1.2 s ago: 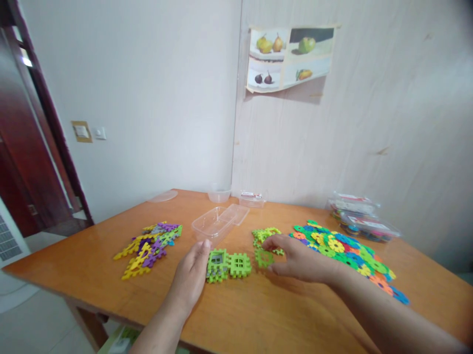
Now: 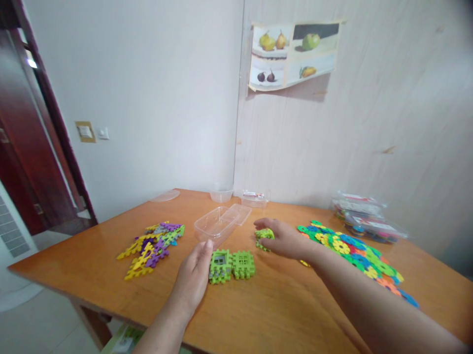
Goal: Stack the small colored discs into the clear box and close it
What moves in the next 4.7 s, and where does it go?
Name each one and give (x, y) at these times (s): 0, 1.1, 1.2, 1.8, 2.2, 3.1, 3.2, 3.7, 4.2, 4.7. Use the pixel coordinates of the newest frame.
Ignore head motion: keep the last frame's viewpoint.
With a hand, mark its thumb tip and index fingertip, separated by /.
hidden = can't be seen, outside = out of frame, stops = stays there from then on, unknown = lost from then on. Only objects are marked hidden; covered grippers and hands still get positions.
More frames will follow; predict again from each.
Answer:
lime square frame piece: (265, 235) (243, 258) (243, 258) (243, 258) (243, 258) hidden hidden hidden hidden hidden
lime square frame piece: hidden hidden hidden (277, 231) (270, 231) (243, 257) stops
green square lattice piece: hidden hidden hidden (262, 236) (262, 236) (259, 236) (259, 236) (234, 243) (219, 260) (219, 260)
right hand: (263, 244)/(255, 228) (251, 257)/(245, 235) (263, 241)/(256, 227) (280, 238)/(270, 227) (270, 238)/(267, 226) (263, 240)/(258, 229) (262, 242)/(257, 231) (234, 254)/(234, 233) (251, 237)/(249, 226) (262, 250)/(258, 240)

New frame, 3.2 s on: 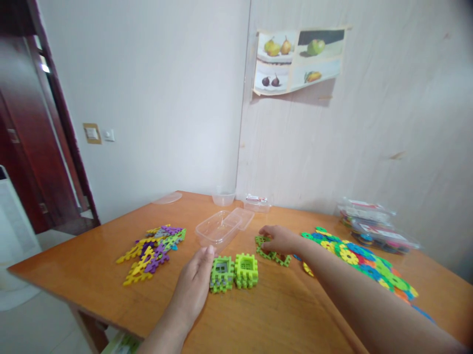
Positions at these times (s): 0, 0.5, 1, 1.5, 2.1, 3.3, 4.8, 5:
green square lattice piece: (262, 242) (236, 249) (221, 267) stops
green square frame piece: hidden hidden (264, 255) (264, 249) (252, 252) (252, 254) (246, 263) (246, 263)
green square frame piece: hidden hidden hidden hidden (265, 272) (265, 272) (267, 268) (264, 250)
right hand: (266, 249)/(260, 237) (237, 261)/(237, 239) (254, 244)/(253, 232) (265, 258)/(261, 246) (261, 255)/(256, 238) (262, 264)/(255, 263) (272, 280)/(267, 266) (273, 255)/(273, 258)

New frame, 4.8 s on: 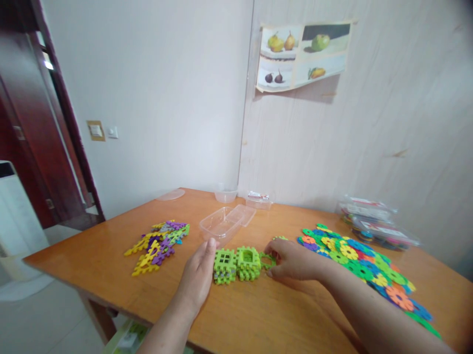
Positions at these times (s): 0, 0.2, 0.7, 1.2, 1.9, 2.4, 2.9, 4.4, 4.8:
clear rectangular plastic box: (220, 224) (220, 224) (220, 224) (220, 224) (220, 224) (220, 224) (220, 224) (297, 279) (298, 284)
green square frame piece: (268, 262) (266, 244) (248, 251) stops
green square lattice piece: hidden hidden hidden (281, 242) (259, 236) (223, 258) stops
left hand: (214, 243)/(220, 244) (214, 243)/(221, 244) (215, 243)/(222, 243) (215, 243)/(220, 243) (213, 242)/(220, 243) (204, 240)/(222, 240) (205, 242)/(218, 243) (203, 239)/(214, 244) (200, 237)/(213, 243)
right hand: (274, 273)/(269, 260) (274, 249)/(274, 252) (254, 246)/(254, 243) (283, 235)/(278, 226) (258, 240)/(257, 234) (222, 261)/(219, 251) (236, 236)/(236, 234) (321, 267)/(299, 251) (317, 265)/(306, 255)

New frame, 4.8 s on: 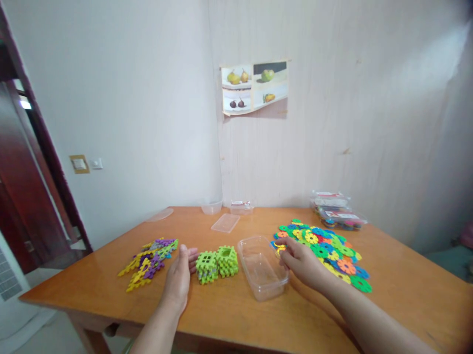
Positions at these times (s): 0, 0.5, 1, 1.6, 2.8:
green square lattice piece: (206, 261) (206, 261) (206, 261) (212, 257) (253, 246)
left hand: (184, 247)/(198, 251) (186, 249)/(195, 253) (211, 255)/(210, 241) (218, 265)/(227, 242) (254, 260)/(253, 246)
right hand: (283, 254)/(276, 247) (290, 251)/(288, 250) (290, 271)/(299, 284) (286, 267)/(291, 277) (287, 258)/(295, 271)

